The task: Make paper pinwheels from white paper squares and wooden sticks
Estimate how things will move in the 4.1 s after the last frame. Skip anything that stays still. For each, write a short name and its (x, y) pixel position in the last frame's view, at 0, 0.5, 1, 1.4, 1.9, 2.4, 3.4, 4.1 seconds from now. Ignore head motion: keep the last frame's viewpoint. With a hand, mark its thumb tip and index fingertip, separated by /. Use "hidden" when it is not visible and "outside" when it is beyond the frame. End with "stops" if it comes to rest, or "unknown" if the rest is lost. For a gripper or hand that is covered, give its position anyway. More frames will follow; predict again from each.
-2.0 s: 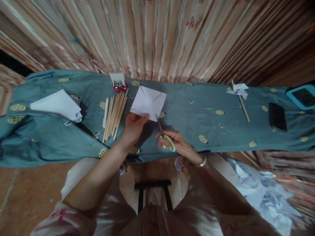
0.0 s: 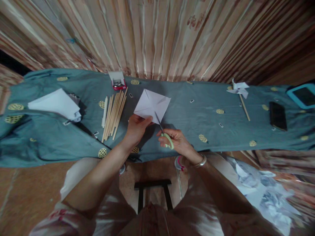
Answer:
white paper square with diagonal slits: (152, 106) (153, 108) (153, 107) (153, 108) (153, 108) (153, 108) (159, 111) (171, 129)
green-handled scissors: (164, 134) (164, 134) (164, 134) (164, 134) (164, 133) (164, 134) (170, 142) (196, 130)
left hand: (155, 117)/(152, 117) (156, 118)/(153, 118) (156, 118)/(153, 118) (156, 117)/(153, 118) (156, 118)/(154, 119) (156, 118)/(153, 118) (159, 122)/(157, 117) (170, 138)/(166, 129)
right hand: (157, 140)/(158, 138) (157, 141)/(159, 139) (157, 140)/(158, 138) (157, 142)/(158, 138) (157, 140)/(159, 138) (157, 141)/(159, 139) (163, 151)/(164, 146) (193, 135)/(199, 128)

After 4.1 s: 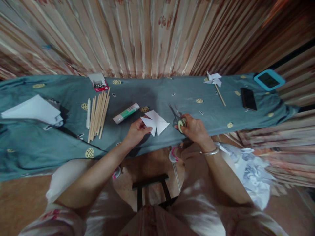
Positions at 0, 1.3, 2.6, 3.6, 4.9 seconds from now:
green-handled scissors: (179, 121) (173, 117) stops
green and white glue stick: (128, 112) (151, 117) (163, 109) (157, 111) (158, 111)
white glue stick cap: (118, 119) (137, 125) (126, 114) stops
left hand: (154, 129)/(151, 122) (145, 125)/(145, 126) (154, 142)/(156, 129) stops
right hand: (177, 125)/(182, 118) (148, 127)/(146, 120) (155, 117)/(162, 120) (150, 119)/(157, 117) (151, 119)/(157, 117)

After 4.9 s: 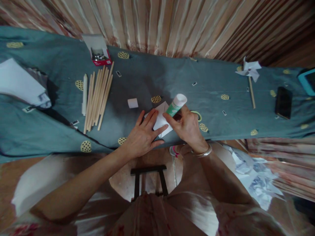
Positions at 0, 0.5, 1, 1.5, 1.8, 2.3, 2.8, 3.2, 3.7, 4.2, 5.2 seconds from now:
green and white glue stick: (176, 106) (177, 105) (172, 106) (168, 107) (168, 110) (172, 111) (174, 110) (175, 109) (180, 104) (169, 108) (173, 107)
right hand: (164, 114)/(172, 112) (165, 114)/(173, 114) (161, 114)/(169, 113) (158, 116)/(166, 113) (159, 119)/(166, 116) (162, 121)/(168, 115) (164, 119)/(171, 117) (164, 119)/(172, 117) (167, 112)/(173, 114) (159, 118)/(166, 115) (163, 117)/(170, 116)

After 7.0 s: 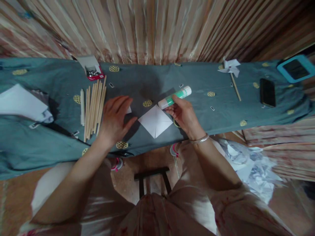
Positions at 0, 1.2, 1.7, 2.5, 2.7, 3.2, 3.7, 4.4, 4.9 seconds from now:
green and white glue stick: (175, 98) (158, 104) (154, 107) (130, 107) stops
white glue stick cap: (128, 109) (140, 114) (139, 114) (117, 115) stops
left hand: (137, 118)/(134, 102) (144, 119)/(142, 109) (143, 119)/(142, 109) (141, 129)/(141, 117) (148, 135)/(152, 130) (148, 135)/(152, 130) (148, 135)/(152, 131) (152, 135)/(155, 132) (151, 134)/(155, 133)
right hand: (171, 94)/(170, 102) (154, 105)/(153, 108) (148, 108)/(150, 111) (166, 126)/(160, 126) (166, 127)/(160, 126) (166, 127)/(161, 126) (166, 127)/(162, 126) (158, 132)/(158, 134) (159, 130)/(159, 133)

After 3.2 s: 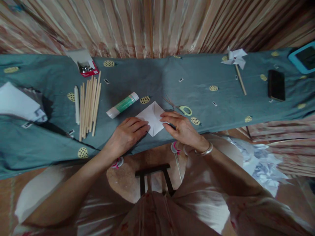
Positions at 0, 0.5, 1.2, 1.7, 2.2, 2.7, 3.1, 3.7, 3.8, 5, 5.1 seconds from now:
right hand: (164, 124)/(159, 124) (164, 124)/(159, 123) (155, 130)/(156, 132) (157, 128)/(157, 131) (157, 128)/(157, 131) (156, 127)/(156, 131) (157, 126)/(156, 131) (158, 126)/(154, 127) (160, 126)/(152, 125) (165, 125)/(157, 117) (166, 127)/(157, 121)

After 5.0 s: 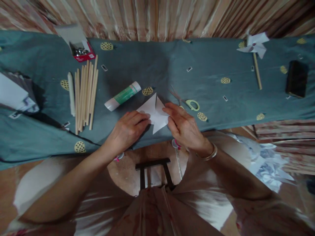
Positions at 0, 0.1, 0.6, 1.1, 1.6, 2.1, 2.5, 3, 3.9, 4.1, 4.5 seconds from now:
white paper square with diagonal slits: (156, 113) (153, 112) (153, 113) (148, 115) (153, 118) stops
left hand: (147, 125)/(149, 124) (143, 122)/(145, 122) (151, 132)/(154, 126) (151, 132)/(152, 129) (150, 136)/(152, 134) (148, 137)/(156, 133) (149, 136)/(155, 133) stops
right hand: (170, 120)/(161, 111) (170, 122)/(160, 116) (170, 122)/(162, 114) (164, 129)/(157, 121) (158, 129)/(157, 131) (158, 126)/(158, 131) (158, 126)/(158, 129) (157, 126)/(158, 128) (156, 126)/(154, 128) (155, 126)/(152, 126) (156, 128)/(148, 127)

